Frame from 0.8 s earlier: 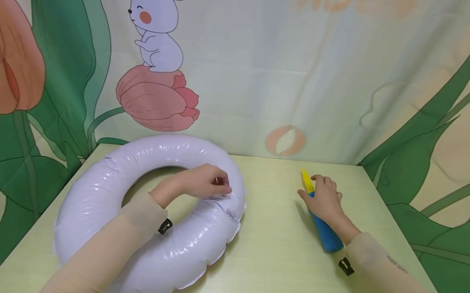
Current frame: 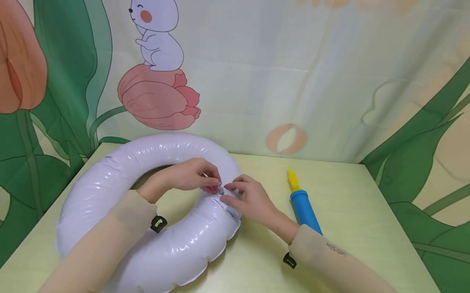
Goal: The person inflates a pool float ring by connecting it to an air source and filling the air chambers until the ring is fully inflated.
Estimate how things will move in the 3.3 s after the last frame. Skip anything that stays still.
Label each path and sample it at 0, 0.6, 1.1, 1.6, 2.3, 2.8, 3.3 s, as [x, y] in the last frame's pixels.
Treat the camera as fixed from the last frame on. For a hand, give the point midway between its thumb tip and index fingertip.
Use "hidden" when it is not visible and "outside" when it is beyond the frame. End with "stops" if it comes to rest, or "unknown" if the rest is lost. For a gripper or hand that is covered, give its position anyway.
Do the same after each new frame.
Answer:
blue hand pump with yellow nozzle: [305, 213] [305, 213] [305, 213] [305, 213] [255, 220] [261, 221] [292, 214]
left hand: [215, 181] [214, 185] [216, 186] [216, 185] [217, 187] [208, 194] [210, 195]
right hand: [220, 189] [218, 189] [218, 188] [219, 188] [235, 186] [247, 193] [271, 189]

